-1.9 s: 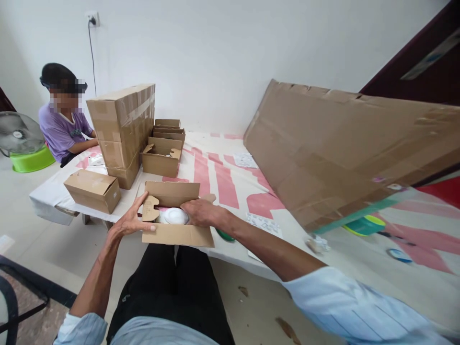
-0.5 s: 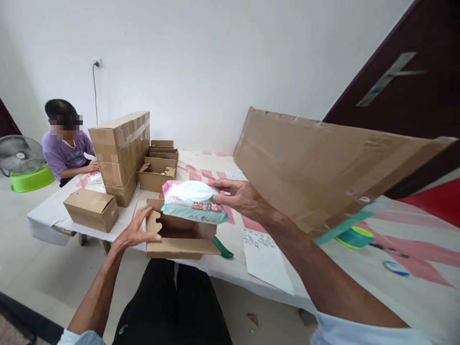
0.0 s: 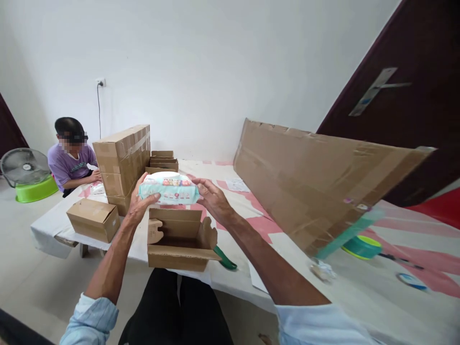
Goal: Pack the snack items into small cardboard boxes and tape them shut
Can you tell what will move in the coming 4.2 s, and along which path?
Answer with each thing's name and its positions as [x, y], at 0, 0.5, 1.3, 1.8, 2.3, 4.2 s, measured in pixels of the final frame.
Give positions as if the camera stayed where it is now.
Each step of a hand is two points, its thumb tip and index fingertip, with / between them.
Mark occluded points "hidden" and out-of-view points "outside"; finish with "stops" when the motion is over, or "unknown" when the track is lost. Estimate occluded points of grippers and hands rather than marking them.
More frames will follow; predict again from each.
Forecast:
small open cardboard box: [180, 241] [180, 241] [180, 241] [180, 241] [180, 241] [189, 249]
teal and pink wet wipes pack: [169, 189] [171, 188] [175, 169] [178, 159] [158, 189] [161, 192]
left hand: [159, 194]/[147, 172] [168, 198]/[165, 181] [166, 177]/[164, 171] [166, 170]/[163, 158] [153, 196]/[147, 185] [164, 199]/[159, 190]
right hand: [195, 184]/[189, 183] [183, 185]/[181, 191] [191, 176]/[185, 169] [198, 167]/[189, 159] [197, 210]/[194, 200] [207, 221]/[202, 222]

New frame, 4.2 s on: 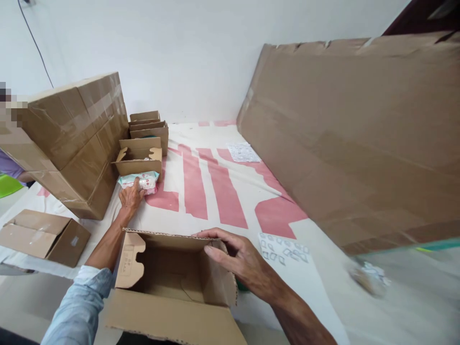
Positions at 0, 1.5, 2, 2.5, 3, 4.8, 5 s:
small open cardboard box: [176, 286] [186, 257] [200, 261] [181, 261] [126, 237] hidden [140, 240]
small white label sticker: hidden hidden [149, 250] [122, 259] [152, 235] [191, 310] [194, 306]
left hand: [143, 191]/[137, 179] [147, 299]/[124, 227] [170, 324]/[142, 236] [136, 314]/[121, 241] [92, 279]/[96, 259] unknown
right hand: [203, 246]/[195, 240] [223, 272]/[215, 256] [232, 275]/[227, 259] [229, 279]/[212, 272] [192, 326]/[183, 301] [201, 306]/[194, 308] [203, 308]/[196, 312]

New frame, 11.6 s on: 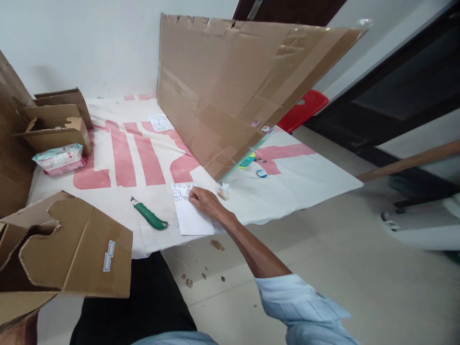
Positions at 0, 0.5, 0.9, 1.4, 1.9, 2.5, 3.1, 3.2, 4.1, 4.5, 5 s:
small open cardboard box: hidden hidden hidden [66, 249] [64, 249] [74, 235] [83, 234] stops
right hand: [192, 199]/[192, 200] [191, 199]/[189, 203] [190, 199]/[186, 201] [192, 198]/[188, 201] [192, 201]/[186, 204] [192, 203]/[188, 206] [195, 201]/[188, 204] [195, 201]/[189, 202] [201, 202]/[191, 203] [203, 201]/[193, 201] [205, 198]/[197, 199]

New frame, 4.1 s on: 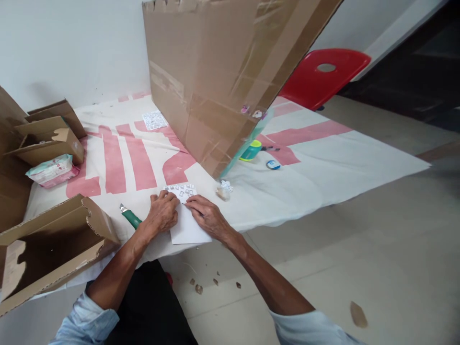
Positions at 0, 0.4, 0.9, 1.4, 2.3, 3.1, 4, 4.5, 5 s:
small white label sticker: [185, 203] [184, 202] [184, 200] [183, 204] [177, 214] [185, 201] hidden hidden hidden
left hand: [171, 211]/[179, 208] [168, 206]/[179, 199] [182, 205]/[183, 198] [178, 203]/[181, 205] [181, 219]/[177, 222] [183, 255]/[191, 252] [181, 327]/[191, 311] unknown
right hand: [192, 208]/[181, 209] [194, 207]/[182, 207] [193, 205]/[185, 205] [191, 206]/[184, 207] [177, 215]/[179, 218] [186, 202]/[187, 206] unknown

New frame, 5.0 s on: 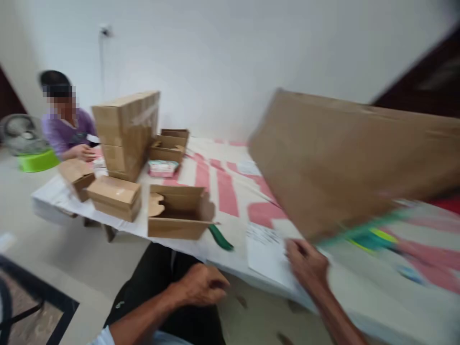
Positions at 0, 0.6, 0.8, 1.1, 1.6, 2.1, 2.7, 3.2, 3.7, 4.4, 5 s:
small white label sticker: hidden [267, 254] [268, 253] [267, 257] [289, 237] [282, 231] [281, 228] [280, 230] [283, 231] [283, 229] [285, 224]
left hand: [225, 296]/[235, 292] [260, 257]/[258, 251] [271, 256]/[269, 252] [262, 260]/[268, 256] [263, 271]/[268, 265] [261, 274]/[268, 267] [262, 272]/[267, 268] [262, 271]/[266, 268] [263, 267]/[266, 266] [273, 232]/[280, 235] [273, 229]/[279, 232]
right hand: [282, 232]/[284, 243] [303, 246]/[290, 259] [304, 249]/[290, 262] [293, 255]/[277, 265] [292, 244]/[280, 237] [284, 237]/[277, 232] [283, 230]/[275, 230] [283, 232]/[276, 234] [285, 232]/[278, 237] [285, 231]/[277, 236] [288, 230]/[275, 228]

